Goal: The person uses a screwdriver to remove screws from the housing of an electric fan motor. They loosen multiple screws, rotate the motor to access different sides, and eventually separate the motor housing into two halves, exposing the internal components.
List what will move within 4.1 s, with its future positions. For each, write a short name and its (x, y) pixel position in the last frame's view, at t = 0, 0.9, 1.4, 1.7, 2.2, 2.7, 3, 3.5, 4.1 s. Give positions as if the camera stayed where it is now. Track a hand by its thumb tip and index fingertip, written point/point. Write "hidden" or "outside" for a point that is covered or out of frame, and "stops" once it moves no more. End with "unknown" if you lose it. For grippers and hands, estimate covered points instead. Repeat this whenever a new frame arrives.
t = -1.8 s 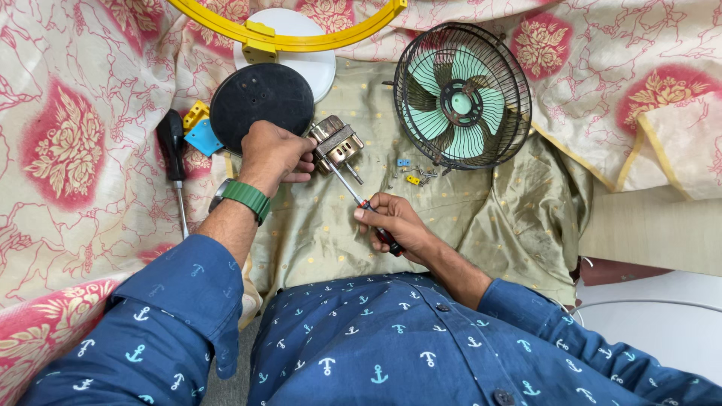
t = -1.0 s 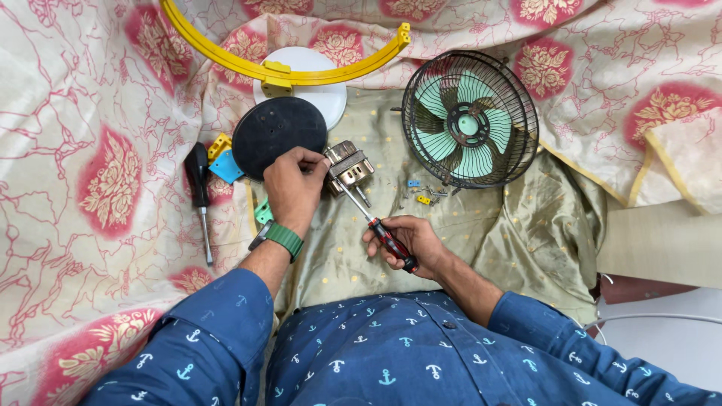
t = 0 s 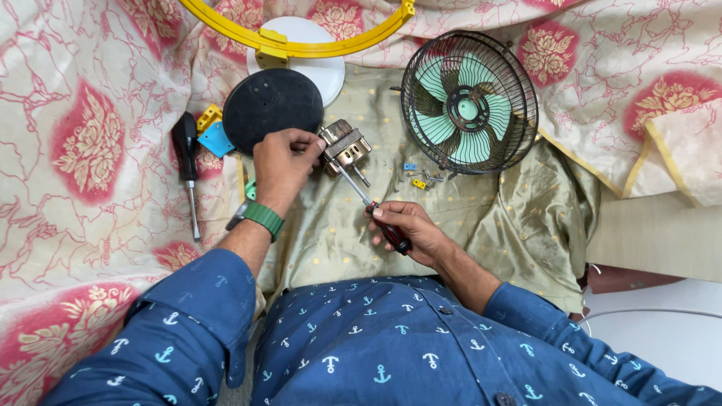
right hand: (379, 212)/(368, 216) (377, 205)/(366, 215) (377, 204)/(364, 217) (372, 203)/(364, 218) (372, 209)/(373, 213) (376, 206)/(374, 206) (378, 208)/(368, 212) (384, 197)/(369, 214) (381, 196)/(367, 211)

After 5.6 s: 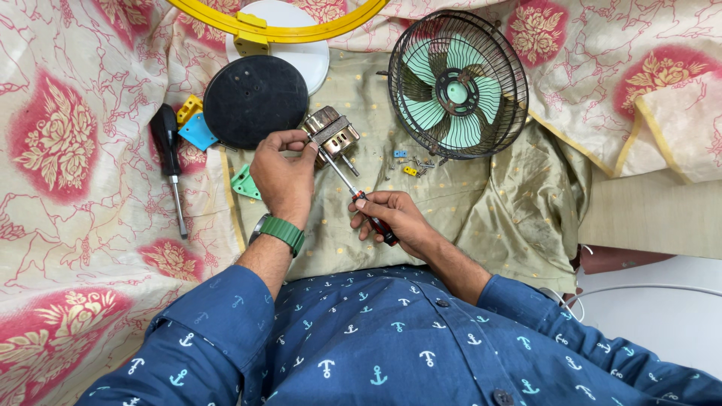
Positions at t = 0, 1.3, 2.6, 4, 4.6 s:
red and black handled screwdriver: (358, 197) (359, 197) (360, 197) (366, 197) (388, 170)
left hand: (313, 145)/(302, 138) (303, 134)/(303, 132) (304, 131)/(298, 134) (299, 130)/(290, 129) (341, 163)/(337, 164)
right hand: (361, 204)/(352, 209) (361, 204)/(351, 209) (367, 205)/(361, 201) (365, 211)/(375, 198) (366, 186)/(363, 183)

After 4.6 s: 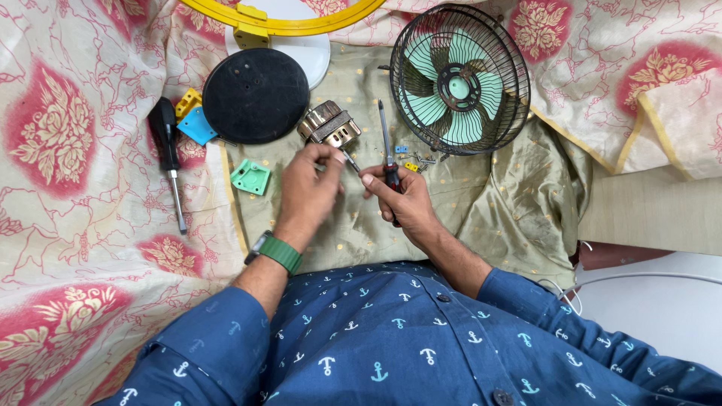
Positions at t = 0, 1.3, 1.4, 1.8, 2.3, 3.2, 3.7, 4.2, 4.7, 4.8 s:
red and black handled screwdriver: (389, 165) (402, 164) (401, 165) (404, 169) (394, 166) (397, 161) (400, 158) (403, 156) (409, 158) (411, 158)
metal fan motor: (329, 127) (329, 127) (329, 127) (329, 127) (329, 127) (327, 140) (326, 140) (320, 140) stops
left hand: (342, 158)/(338, 158) (335, 204)/(326, 182) (333, 207)/(324, 184) (324, 188)/(318, 196) (327, 196)/(317, 200) (329, 170)/(298, 136) (329, 166)/(303, 143) (321, 151)/(313, 165) (318, 151)/(321, 163) (324, 160)/(325, 170)
right hand: (368, 181)/(363, 178) (382, 179)/(386, 176) (383, 180)/(387, 177) (390, 184)/(391, 181) (384, 182)/(385, 179) (386, 174)/(385, 169) (387, 170)/(384, 166) (390, 171)/(388, 166) (395, 172)/(393, 166) (396, 170)/(395, 167)

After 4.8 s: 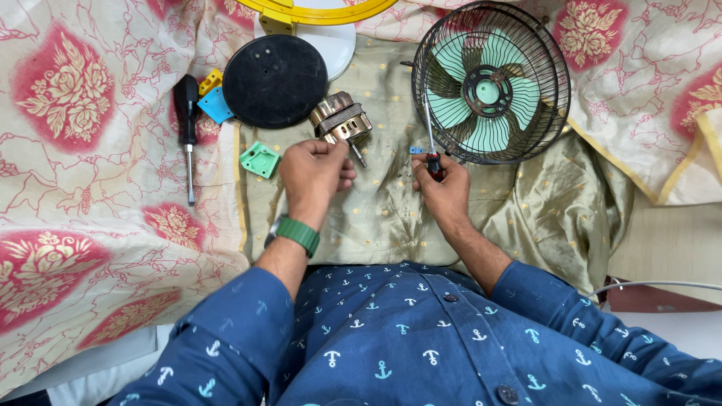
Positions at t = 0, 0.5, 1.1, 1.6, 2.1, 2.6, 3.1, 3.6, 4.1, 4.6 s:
red and black handled screwdriver: (432, 152) (426, 160) (423, 156) (414, 155) (404, 164) (402, 162) (405, 151) (399, 155) (398, 156) (391, 170)
metal fan motor: (341, 120) (341, 120) (341, 120) (341, 120) (348, 116) (327, 132) (340, 139) (361, 155) (359, 139) (344, 119)
long motor housing screw: (345, 143) (372, 151) (400, 158) hidden hidden hidden hidden hidden hidden hidden
left hand: (343, 144)/(343, 154) (405, 189)/(398, 193) (399, 172)/(393, 164) (328, 156)/(318, 151) (359, 143)/(334, 85) (327, 117)/(325, 127) (320, 129)/(339, 133) (369, 167)/(342, 134) (373, 165)/(350, 116) (357, 144)/(335, 92)
right hand: (415, 164)/(415, 160) (411, 174)/(412, 170) (410, 170)/(414, 167) (399, 163)/(403, 178) (389, 173)/(393, 188) (407, 157)/(390, 170) (386, 158)/(380, 156) (380, 176)/(382, 170) (382, 170)/(380, 155) (391, 171)/(379, 167)

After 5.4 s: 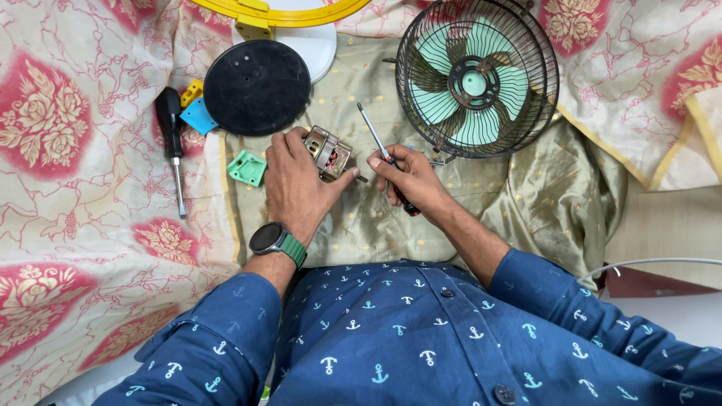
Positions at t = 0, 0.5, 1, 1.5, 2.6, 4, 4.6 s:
red and black handled screwdriver: (387, 158) (357, 140) (362, 140) (359, 149) (371, 150) (371, 174) (373, 177)
metal fan motor: (325, 153) (328, 165) (333, 169) (336, 169) (334, 173) (325, 147) (318, 142)
left hand: (352, 169)/(304, 136) (300, 140)/(294, 144) (318, 135)/(315, 135) (321, 144)/(314, 142) (328, 145)/(322, 144) (330, 164)/(329, 121) (325, 162)/(320, 116)
right hand: (372, 161)/(372, 164) (337, 163)/(339, 141) (338, 163)/(340, 145) (343, 159)/(341, 142) (345, 165)/(347, 153) (370, 174)/(355, 166) (373, 172)/(356, 169)

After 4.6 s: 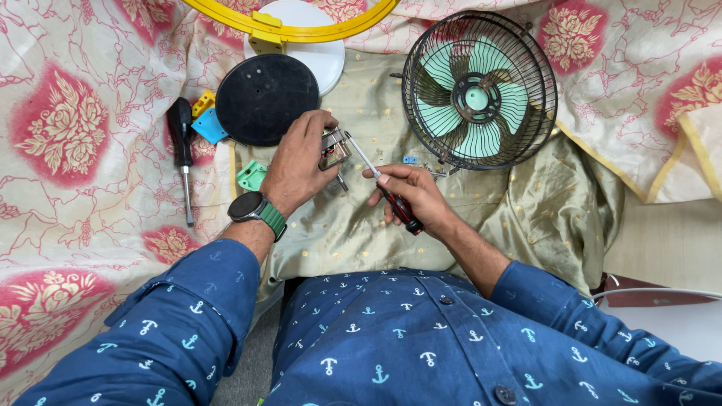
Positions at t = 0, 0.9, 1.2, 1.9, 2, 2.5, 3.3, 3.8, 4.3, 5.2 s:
left hand: (336, 167)/(332, 122) (343, 161)/(329, 122) (345, 156)/(332, 122) stops
right hand: (382, 177)/(365, 175) (386, 186)/(368, 183) (385, 191)/(375, 179) (385, 192)/(381, 194) (380, 194)/(382, 190) (385, 188)/(379, 194) (382, 191)/(386, 195) (389, 186)/(391, 195) (387, 192)/(391, 195) (390, 182)/(378, 195)

